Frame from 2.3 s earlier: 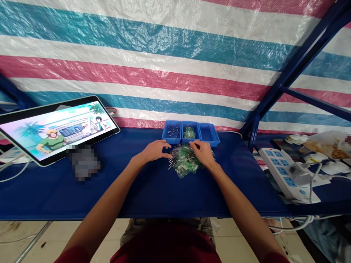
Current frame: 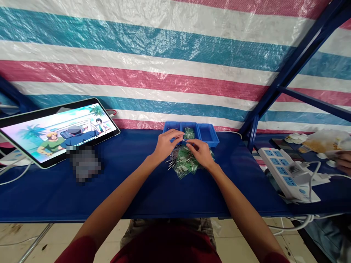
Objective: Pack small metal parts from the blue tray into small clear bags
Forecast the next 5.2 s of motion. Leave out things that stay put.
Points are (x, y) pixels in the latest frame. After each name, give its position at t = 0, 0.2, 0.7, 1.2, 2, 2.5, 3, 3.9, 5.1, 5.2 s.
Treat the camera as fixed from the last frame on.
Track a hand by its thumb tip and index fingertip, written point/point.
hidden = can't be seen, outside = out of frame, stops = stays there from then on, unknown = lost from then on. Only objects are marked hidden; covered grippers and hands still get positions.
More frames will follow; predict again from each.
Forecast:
left hand: (182, 137)/(184, 135) (185, 138)/(184, 138) (183, 141)/(182, 147) (185, 144)/(185, 144) (186, 145)/(187, 143) (182, 143)/(187, 143) (184, 145)/(186, 140) (182, 141)/(181, 144) (176, 131)/(177, 128) (172, 131)/(174, 129)
right hand: (187, 144)/(185, 143) (189, 143)/(187, 143) (188, 143)/(188, 147) (189, 143)/(189, 150) (193, 140)/(191, 147) (193, 140)/(191, 147) (187, 146)/(185, 146) (191, 141)/(187, 145) (191, 142)/(189, 147) (190, 142)/(189, 147)

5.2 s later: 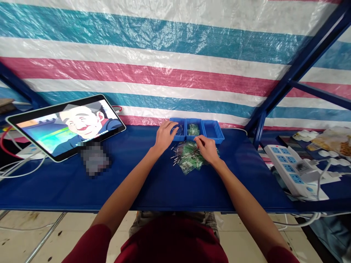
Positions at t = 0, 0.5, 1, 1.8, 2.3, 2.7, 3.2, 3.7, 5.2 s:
small metal pin: hidden (173, 148) (187, 139) (191, 139) (189, 138) (192, 135) (192, 139) (191, 140) hidden
left hand: (177, 127)/(179, 124) (170, 148)/(170, 149) (182, 140)/(184, 141) (189, 140)/(188, 139) (188, 136)/(189, 136) (191, 140)/(189, 134) (191, 140)/(190, 139) (190, 141)/(189, 139) (186, 146)/(184, 148)

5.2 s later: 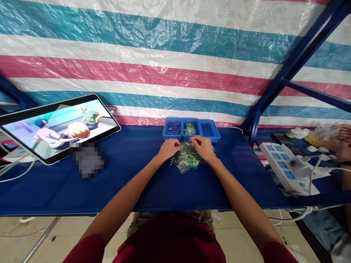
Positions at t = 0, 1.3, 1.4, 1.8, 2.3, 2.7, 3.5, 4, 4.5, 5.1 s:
small green-printed clear bag: hidden (179, 136) (183, 138) (187, 138) (189, 140) (185, 139) (186, 141) (188, 141) (188, 139) (185, 147)
left hand: (183, 146)/(181, 148) (177, 133)/(176, 130) (179, 135)/(177, 132) (182, 135)/(179, 132) (187, 138)/(188, 140) (185, 137)/(182, 133) (185, 138)/(182, 137) (186, 137)/(186, 134) (188, 140)/(185, 142) (172, 128)/(173, 140)
right hand: (191, 138)/(191, 145) (190, 139)/(188, 136) (188, 141)/(187, 137) (190, 140)/(189, 134) (191, 139)/(189, 140) (190, 142)/(185, 138) (192, 142)/(185, 136) (193, 139)/(189, 135) (193, 138)/(192, 145) (188, 144)/(189, 145)

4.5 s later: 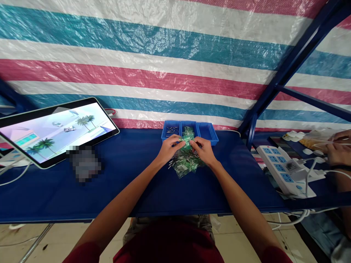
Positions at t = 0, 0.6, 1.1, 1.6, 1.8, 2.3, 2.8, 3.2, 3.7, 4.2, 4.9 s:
small green-printed clear bag: (186, 142) (183, 150) hidden hidden hidden hidden hidden hidden hidden hidden hidden
small green-printed clear bag: hidden hidden hidden (183, 145) (187, 141) (185, 143) (184, 145) (184, 144) (184, 144) (194, 134) (191, 132)
left hand: (186, 143)/(184, 145) (170, 131)/(171, 143) (180, 145)/(177, 149) (181, 141)/(181, 142) (186, 145)/(184, 136) (185, 143)/(185, 138) (182, 138)/(181, 138) (182, 138)/(181, 140) (181, 139)/(179, 139) (178, 136)/(176, 139) (177, 139)/(177, 141)
right hand: (191, 141)/(190, 148) (186, 147)/(187, 148) (197, 136)/(195, 135) (184, 146)/(186, 149) (187, 143)/(190, 140) (188, 147)/(184, 138) (183, 149)/(183, 136) (187, 144)/(185, 142) (188, 143)/(188, 144) (194, 136)/(195, 132) (192, 139)/(192, 134)

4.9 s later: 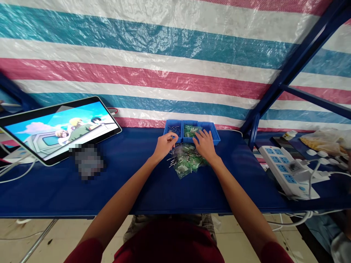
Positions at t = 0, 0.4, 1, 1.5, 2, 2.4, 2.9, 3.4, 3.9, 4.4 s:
left hand: (179, 138)/(178, 140) (177, 138)/(177, 138) (188, 173)/(190, 151) (188, 167)/(187, 148) stops
right hand: (194, 138)/(193, 134) (187, 138)/(185, 135) (194, 173)/(192, 150) (190, 166)/(191, 149) (189, 166)/(191, 148) (191, 164)/(189, 156) (194, 159)/(192, 160) (197, 151)/(196, 153) (192, 137)/(193, 140) (190, 139)/(190, 142)

